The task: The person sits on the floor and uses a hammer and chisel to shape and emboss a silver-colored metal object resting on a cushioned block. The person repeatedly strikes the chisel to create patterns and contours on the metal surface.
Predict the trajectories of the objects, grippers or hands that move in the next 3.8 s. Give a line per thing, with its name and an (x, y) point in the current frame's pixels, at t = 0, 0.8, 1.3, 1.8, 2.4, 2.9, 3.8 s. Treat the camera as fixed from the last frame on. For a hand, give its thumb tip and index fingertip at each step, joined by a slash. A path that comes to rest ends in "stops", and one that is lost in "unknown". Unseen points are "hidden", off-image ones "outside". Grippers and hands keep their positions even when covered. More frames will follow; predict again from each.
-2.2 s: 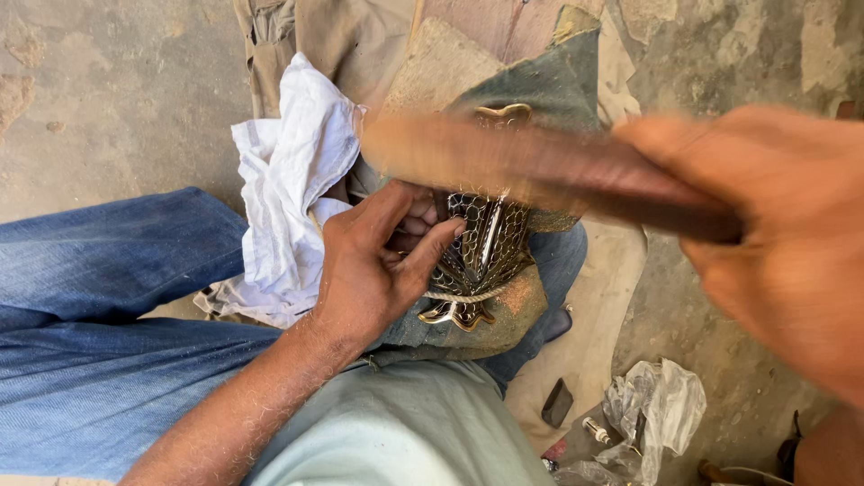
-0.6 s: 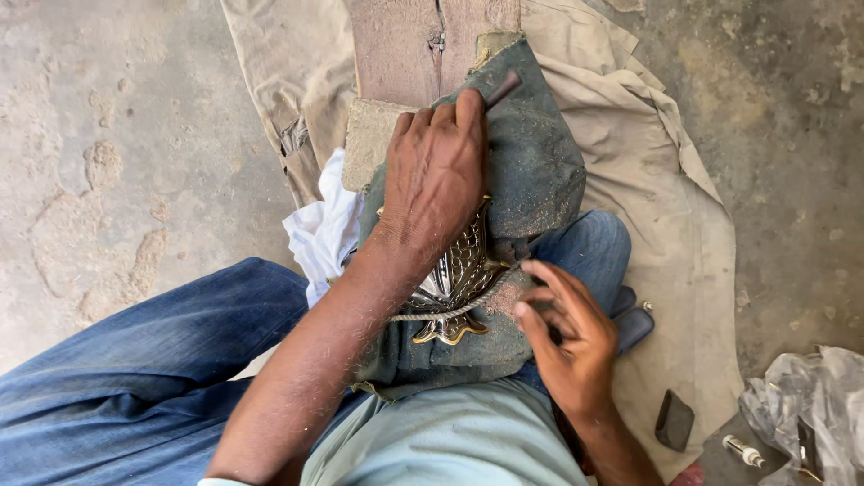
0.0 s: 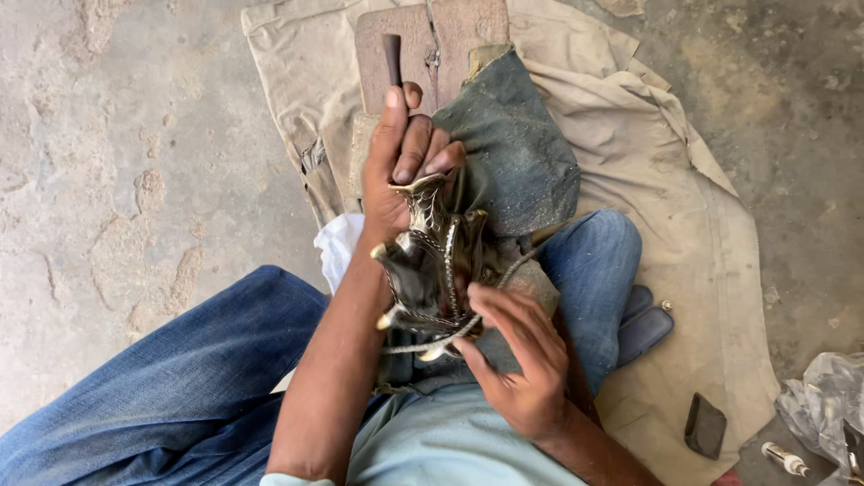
wooden stick mallet: (578, 365) (578, 365) (578, 365) (568, 377) (687, 264) (666, 141) (658, 318)
small dark metal chisel: (394, 74) (372, 220) (360, 202) (365, 180) (467, 215) (446, 215) (487, 252)
left hand: (384, 96)/(411, 105) (381, 243)/(379, 220) (377, 234)/(376, 199) (382, 212)/(379, 178) (446, 257)/(471, 202) (442, 250)/(451, 197) (443, 248)/(496, 237)
right hand: (458, 339)/(477, 295) (534, 334)/(538, 308) (547, 394)/(550, 360) (547, 397)/(571, 343) (615, 332)/(640, 292) (576, 237)/(596, 200) (589, 337)/(612, 325)

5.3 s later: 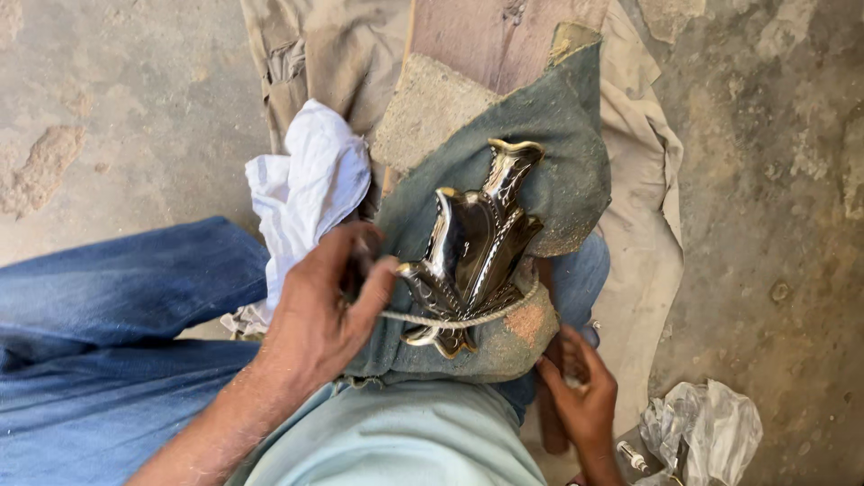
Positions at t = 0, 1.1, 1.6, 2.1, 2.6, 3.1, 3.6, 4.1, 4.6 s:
wooden stick mallet: (551, 375) hidden hidden hidden (609, 301) (738, 295) (639, 313) (629, 337) (698, 397)
small dark metal chisel: (362, 257) hidden hidden (426, 218) (509, 208) (532, 219) (548, 254) (542, 267) (533, 290)
shiny tulip-shaped metal vase: (473, 251) (574, 251) (484, 261) (478, 256) stops
left hand: (388, 270)/(372, 245) (523, 373)/(558, 323) (430, 316)/(448, 277) (426, 251)/(432, 208) (497, 243)/(509, 198) (501, 254)/(535, 207) (498, 246)/(566, 236) (499, 261)/(559, 247) (497, 278)/(543, 272)
right hand: (540, 356)/(564, 320) (629, 248)/(568, 212) (523, 272)/(557, 229) (532, 220)/(523, 219) (561, 321)/(575, 300) (663, 317)/(694, 274) (602, 364)/(625, 348) (586, 378)/(614, 369) (591, 382)/(615, 381)

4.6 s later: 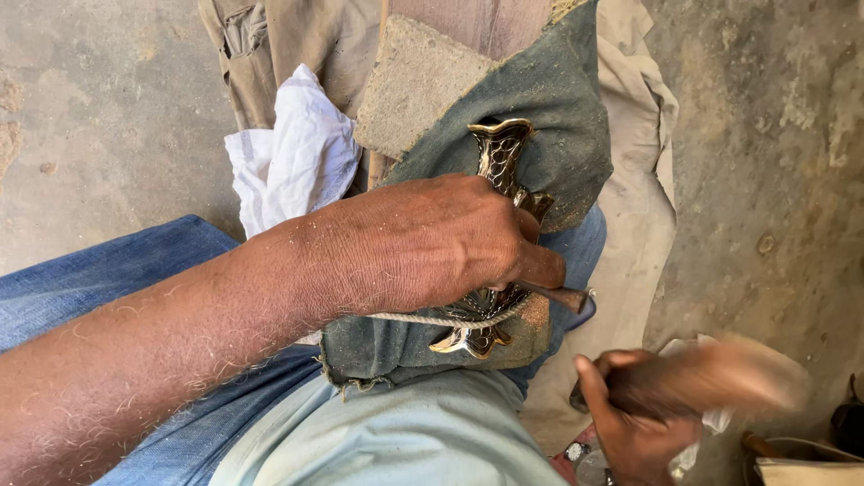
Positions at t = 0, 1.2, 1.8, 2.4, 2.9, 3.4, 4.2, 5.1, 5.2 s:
wooden stick mallet: (695, 381) (647, 342) (781, 309) (586, 136) (513, 109) (473, 116) (695, 273) (639, 251) (809, 195)
small dark metal chisel: (553, 293) (557, 267) (532, 217) (444, 185) (429, 196) (410, 197) (563, 217) (527, 214) (516, 197)
left hand: (515, 281)/(563, 272) (532, 249)/(588, 251) (508, 247)/(546, 202) (459, 232)/(444, 174) (452, 231)/(427, 183) (444, 219)/(410, 201) (535, 231)/(585, 193) (522, 233)/(560, 181) (492, 228)/(522, 175)
right hand: (590, 367)/(614, 366) (571, 373)/(615, 349) (677, 300)/(717, 274) (650, 191)/(627, 108) (629, 157)/(592, 74) (623, 162)/(596, 76) (610, 341)/(642, 299) (638, 323)/(676, 269) (681, 276)/(738, 246)

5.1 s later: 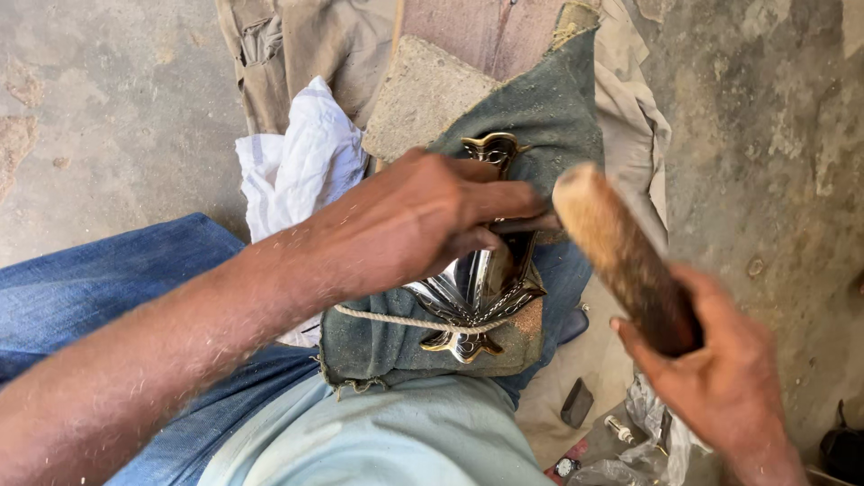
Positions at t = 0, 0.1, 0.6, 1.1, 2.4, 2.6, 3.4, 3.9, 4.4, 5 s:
wooden stick mallet: (626, 263) (781, 214) (602, 81) (539, 159) (549, 86) (607, 128) (775, 342) (722, 380) (806, 313) (611, 54)
small dark metal chisel: (524, 224) (513, 209) (458, 180) (446, 209) (437, 180) (461, 174) (544, 262) (529, 284) (428, 202) (414, 200)
left hand: (519, 242)/(555, 195) (490, 237)/(519, 188) (466, 226)/(457, 168) (462, 226)/(435, 209) (463, 215)/(433, 186) (476, 221)/(460, 163) (508, 287)/(568, 254) (507, 291)/(559, 279) (456, 228)/(418, 222) (453, 219)/(415, 223)
right hand: (626, 332)/(661, 281) (665, 287)/(717, 259) (666, 182)/(644, 91) (651, 186)/(629, 111) (700, 123)/(684, 74) (704, 171)/(703, 110) (650, 319)/(677, 324) (643, 334)/(667, 327) (695, 317)/(759, 253) (665, 132)/(632, 26)

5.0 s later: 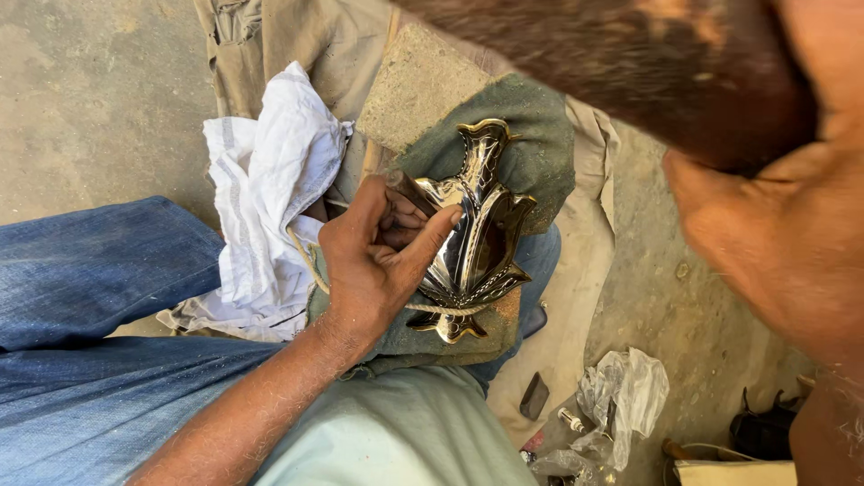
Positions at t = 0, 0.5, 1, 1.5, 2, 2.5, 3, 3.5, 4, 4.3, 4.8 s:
wooden stick mallet: (628, 61) (701, 78) (634, 154) (624, 262) (723, 305) (733, 327) (613, 332) (778, 189) (604, 21) (548, 64) (783, 221)
small dark metal chisel: (412, 193) (466, 169) (481, 188) (526, 232) (531, 268) (532, 270) (519, 294) (416, 157) (398, 158) (416, 148) (463, 153)
left hand: (450, 212)/(411, 216) (476, 215)/(460, 170) (487, 223)/(478, 174) (499, 257)/(532, 219) (502, 270)/(529, 256) (502, 280)/(537, 259) (496, 283)/(518, 270) (445, 193)/(415, 172) (433, 187)/(395, 168) (445, 189)/(416, 158) (460, 196)/(466, 141)
right hand: (668, 134)/(652, 37) (698, 175)/(670, 100) (703, 224)/(684, 164) (630, 303)/(656, 279) (632, 314)/(654, 294) (640, 299)/(657, 293) (657, 296)/(664, 299) (681, 236)/(770, 165) (660, 115)/(573, 19) (654, 100)/(599, 39) (723, 192)/(758, 154)

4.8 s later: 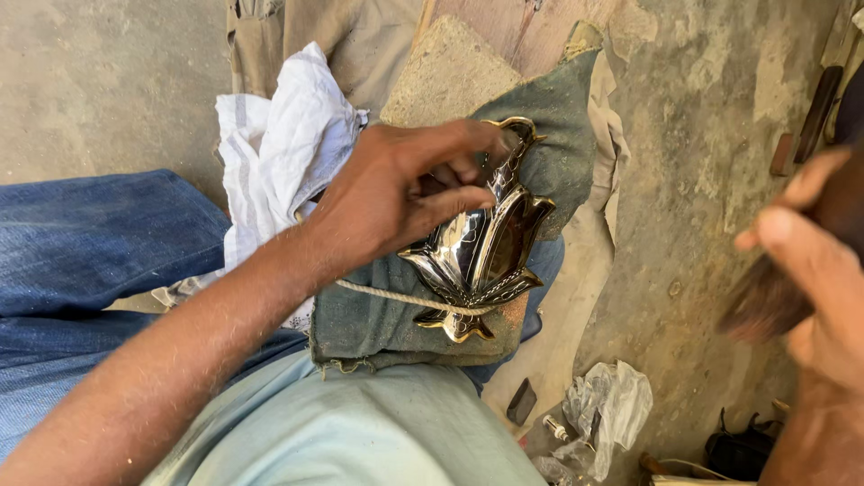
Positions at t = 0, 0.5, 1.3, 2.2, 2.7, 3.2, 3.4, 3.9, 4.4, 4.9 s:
wooden stick mallet: (803, 257) (651, 271) (715, 296) (563, 115) (579, 73) (631, 69) (738, 53) (783, 58) (654, 56) (674, 230)
small dark metal chisel: (494, 159) (529, 206) (522, 231) (434, 161) (445, 166) (424, 160) (415, 173) (415, 170) (417, 173) (175, 239)
left hand: (486, 203)/(499, 149) (511, 236)/(551, 190) (501, 245)/(547, 221) (457, 200)/(437, 157) (461, 203)/(446, 165) (451, 197)/(419, 167) (450, 196)/(414, 186) (446, 204)/(418, 184) (444, 207)/(414, 195) (189, 251)/(172, 225)
right hand: (746, 222)/(783, 189) (633, 328)/(692, 262) (651, 294)/(693, 269) (677, 143)/(631, 90) (629, 119)/(592, 50) (645, 121)/(623, 70) (639, 116)/(628, 75) (680, 117)/(694, 89) (635, 153)/(623, 76) (600, 283)/(634, 258)

